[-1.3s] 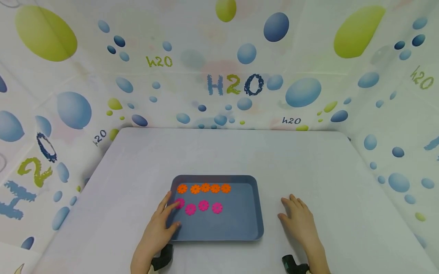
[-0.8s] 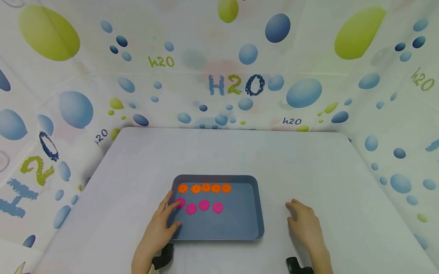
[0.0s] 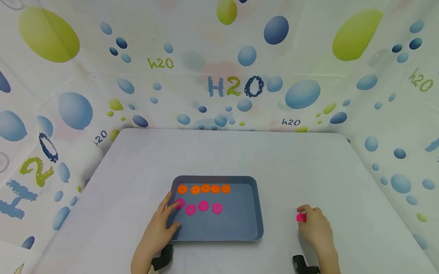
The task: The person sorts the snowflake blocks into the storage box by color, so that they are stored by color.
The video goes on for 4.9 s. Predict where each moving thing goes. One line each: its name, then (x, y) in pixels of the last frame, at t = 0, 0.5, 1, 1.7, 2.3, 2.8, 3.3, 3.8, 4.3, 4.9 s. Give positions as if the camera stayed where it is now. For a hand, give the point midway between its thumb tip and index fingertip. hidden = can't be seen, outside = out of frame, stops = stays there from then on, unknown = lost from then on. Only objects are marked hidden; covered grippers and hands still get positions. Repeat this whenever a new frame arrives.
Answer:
pink snowflake block: (301, 218) (301, 218) (290, 213) (267, 198) (247, 197) (237, 198) (234, 201) (233, 205) stops
right hand: (294, 217) (295, 217) (284, 209) (264, 193) (244, 192) (234, 193) (231, 196) (229, 199) (229, 199) (232, 192)

